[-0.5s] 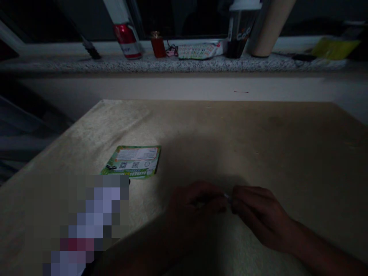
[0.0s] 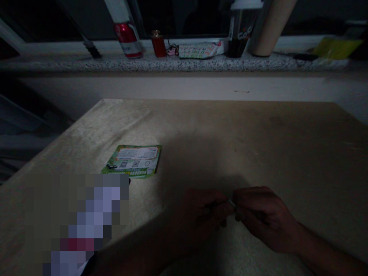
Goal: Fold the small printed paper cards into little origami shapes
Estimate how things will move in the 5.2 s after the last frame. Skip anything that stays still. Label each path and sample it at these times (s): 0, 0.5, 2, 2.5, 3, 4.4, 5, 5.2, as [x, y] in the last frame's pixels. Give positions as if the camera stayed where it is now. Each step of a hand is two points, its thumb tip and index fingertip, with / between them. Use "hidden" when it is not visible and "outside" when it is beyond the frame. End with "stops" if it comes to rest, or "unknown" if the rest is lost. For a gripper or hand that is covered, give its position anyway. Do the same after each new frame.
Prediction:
folded green and white paper card: [232, 204] [233, 211] [226, 207] [228, 202] [225, 200] [226, 186] [225, 196] [224, 196]
left hand: [233, 207]/[231, 227] [233, 217]/[233, 233] [229, 197]/[221, 205] [229, 201]/[224, 212] [229, 193]/[223, 205] [219, 183]/[219, 186] [224, 193]/[224, 190] [219, 197]/[222, 187]
right hand: [236, 209]/[247, 228] [233, 214]/[241, 234] [231, 209]/[237, 231] [228, 203]/[240, 224] [227, 199]/[237, 220] [227, 193]/[237, 209] [227, 204]/[237, 216] [227, 199]/[239, 216]

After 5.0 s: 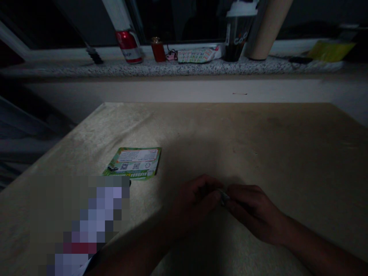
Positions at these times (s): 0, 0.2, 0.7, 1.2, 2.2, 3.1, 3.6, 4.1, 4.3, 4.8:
folded green and white paper card: [224, 196] [222, 197] [224, 183] [225, 190] [226, 198] [224, 200] [225, 194] [228, 182] [235, 178] [242, 188]
left hand: [222, 194]/[222, 190] [217, 198]/[221, 188] [221, 185]/[219, 176] [224, 188]/[226, 193] [228, 197]/[226, 202] [225, 193]/[221, 198] [219, 184]/[218, 188] [214, 182]/[213, 185] [218, 192]/[216, 195] [235, 217]/[234, 224]
right hand: [225, 204]/[236, 216] [226, 200]/[237, 216] [224, 187]/[225, 197] [225, 192]/[226, 203] [225, 201]/[225, 212] [225, 195]/[239, 213] [229, 186]/[231, 204] [239, 172]/[230, 175] [246, 167]/[239, 175] [246, 169]/[241, 178]

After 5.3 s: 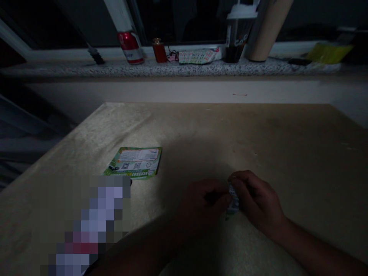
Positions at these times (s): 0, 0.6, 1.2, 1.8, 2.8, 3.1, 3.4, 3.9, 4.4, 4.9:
folded green and white paper card: [233, 200] [227, 192] [224, 203] [224, 214] [222, 204] [220, 203] [221, 200] [229, 196] [234, 198] [229, 192]
left hand: [231, 198]/[229, 200] [227, 192]/[226, 197] [234, 201]/[227, 201] [231, 200]/[225, 205] [222, 192]/[216, 196] [218, 186]/[212, 192] [217, 191]/[216, 176] [227, 201]/[223, 206] [234, 210]/[225, 215] [227, 203]/[222, 203]
right hand: [233, 182]/[230, 184] [230, 193]/[238, 208] [228, 206]/[240, 218] [225, 213]/[242, 224] [228, 204]/[239, 218] [226, 201]/[236, 216] [226, 195]/[233, 212] [238, 186]/[239, 206] [229, 202]/[229, 215] [229, 192]/[237, 206]

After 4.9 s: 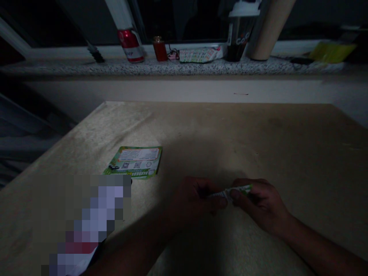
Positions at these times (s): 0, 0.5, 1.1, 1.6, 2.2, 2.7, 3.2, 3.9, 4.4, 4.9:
folded green and white paper card: [229, 192] [220, 187] [218, 188] [215, 188] [207, 182] [208, 183] [207, 184] [207, 184] [211, 183] [214, 185]
left hand: [228, 203]/[223, 204] [211, 187]/[206, 190] [210, 184]/[205, 180] [214, 194]/[212, 193] [202, 185]/[206, 185] [204, 186]/[205, 182] [200, 188]/[203, 184] [191, 183]/[192, 181] [203, 189]/[207, 183] [209, 189]/[208, 196]
right hand: [230, 192]/[238, 207] [224, 186]/[231, 192] [222, 185]/[227, 186] [222, 190]/[218, 187] [212, 184]/[208, 182] [214, 184]/[210, 183] [215, 184]/[211, 183] [223, 181]/[222, 180] [224, 182]/[216, 178] [216, 188]/[216, 190]

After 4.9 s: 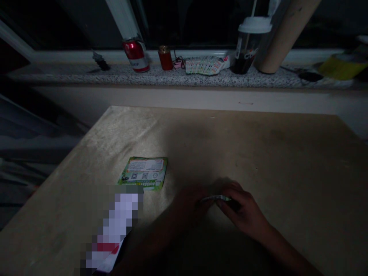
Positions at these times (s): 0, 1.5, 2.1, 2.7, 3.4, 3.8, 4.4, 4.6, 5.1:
folded green and white paper card: [216, 198] [215, 198] [212, 202] [211, 204] [207, 203] [207, 203] [198, 193] [198, 190] [195, 184]
left hand: [213, 201]/[210, 206] [212, 195]/[213, 199] [211, 201]/[215, 212] [208, 199]/[211, 200] [203, 192]/[210, 198] [206, 200]/[212, 199] unknown
right hand: [218, 201]/[218, 203] [216, 203]/[218, 205] [214, 205]/[214, 208] [216, 200]/[220, 207] [214, 207]/[210, 198] [211, 209]/[203, 202] [199, 198]/[195, 192] [198, 197]/[196, 195] [197, 188]/[195, 188]

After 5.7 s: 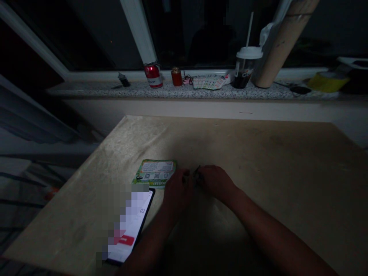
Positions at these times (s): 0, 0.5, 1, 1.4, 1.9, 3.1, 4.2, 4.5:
green and white printed paper card: [155, 172] [155, 171] [157, 171] [170, 172] [232, 185] [231, 202] [233, 205] [233, 205]
left hand: [189, 178]/[190, 173] [172, 176]/[170, 172] [169, 175]/[168, 180] [170, 174]/[170, 176] [242, 208]/[240, 204] [227, 194]/[219, 188] stops
right hand: [197, 182]/[197, 174] [200, 178]/[200, 176] [208, 194]/[206, 189] [215, 208]/[211, 200] [242, 199]/[235, 183] [229, 200]/[232, 191] [238, 194]/[238, 189] [238, 194]/[238, 189]

